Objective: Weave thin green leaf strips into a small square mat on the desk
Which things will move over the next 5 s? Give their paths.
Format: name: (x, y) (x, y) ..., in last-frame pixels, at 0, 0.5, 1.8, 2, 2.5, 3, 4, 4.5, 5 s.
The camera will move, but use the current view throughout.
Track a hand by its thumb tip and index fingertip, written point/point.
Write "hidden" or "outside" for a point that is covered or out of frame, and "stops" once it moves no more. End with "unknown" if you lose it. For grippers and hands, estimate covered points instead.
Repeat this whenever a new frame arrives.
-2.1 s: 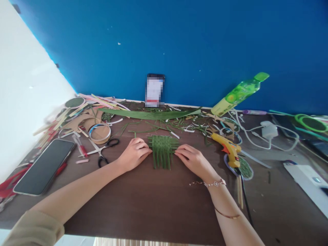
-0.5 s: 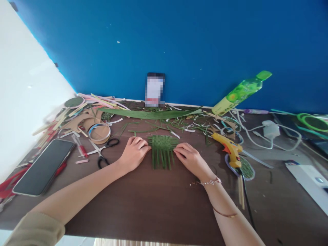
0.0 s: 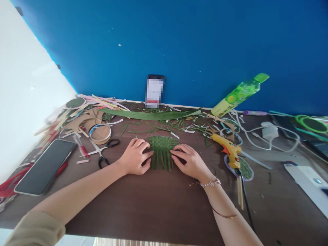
thin green leaf strip: hidden hidden (139, 153) (138, 152) (162, 150) (172, 147) (175, 153) stops
left hand: (151, 159)/(153, 153) (153, 161)/(153, 154) (135, 140)/(131, 141) (140, 142)/(137, 144) (165, 143)/(160, 141) (174, 149)/(170, 147) (167, 175)/(169, 163) (168, 174)/(166, 162) (168, 174)/(166, 161)
right hand: (175, 155)/(170, 153) (175, 154)/(170, 151) (180, 148)/(177, 150) (181, 148)/(177, 150) (180, 149)/(175, 147) (177, 151)/(174, 147) (181, 153)/(174, 154) (179, 154)/(174, 155) (177, 154)/(174, 157)

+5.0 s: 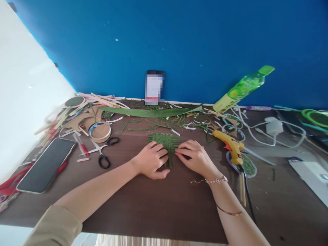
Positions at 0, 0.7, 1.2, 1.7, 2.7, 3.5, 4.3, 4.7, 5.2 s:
left hand: (169, 171)/(167, 159) (169, 170)/(170, 158) (169, 170)/(168, 158) (170, 170)/(169, 159) (170, 170)/(168, 159) (167, 167)/(166, 158) (168, 164)/(167, 158) (168, 159)/(167, 157) (166, 156)/(166, 155)

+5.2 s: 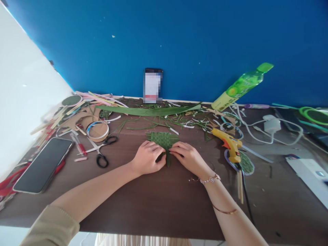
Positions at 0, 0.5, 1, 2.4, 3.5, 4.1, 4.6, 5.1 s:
left hand: (165, 155)/(164, 154) (165, 159)/(163, 157) (167, 163)/(163, 158) (162, 164)/(163, 155) (164, 156)/(163, 154) (163, 158)/(162, 157) (165, 165)/(158, 158) (165, 164)/(157, 158)

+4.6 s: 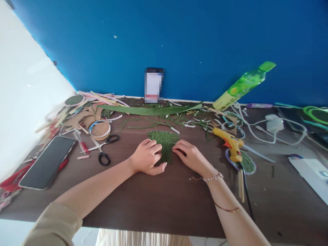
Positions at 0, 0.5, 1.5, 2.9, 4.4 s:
left hand: (166, 164)/(159, 157) (166, 163)/(158, 157) (165, 162)/(159, 156) (160, 162)/(159, 155) (159, 164)/(159, 157)

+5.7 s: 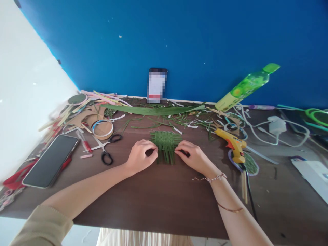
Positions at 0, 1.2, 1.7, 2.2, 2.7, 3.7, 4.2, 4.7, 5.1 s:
left hand: (155, 149)/(158, 153) (162, 163)/(161, 156) (160, 164)/(161, 157) (158, 164)/(158, 157) (157, 156)/(156, 159) (153, 148)/(155, 149) stops

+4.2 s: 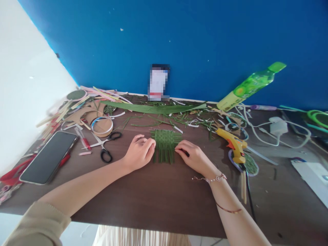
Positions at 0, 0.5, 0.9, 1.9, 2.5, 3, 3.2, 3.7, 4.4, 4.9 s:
right hand: (177, 149)/(175, 151) (178, 150)/(177, 151) (175, 149)/(175, 151) (176, 148)/(177, 151) (178, 147)/(178, 150) (177, 147)/(178, 149) (177, 148)/(178, 149) (178, 147)/(179, 150) (177, 146)/(179, 148) (179, 144)/(181, 147)

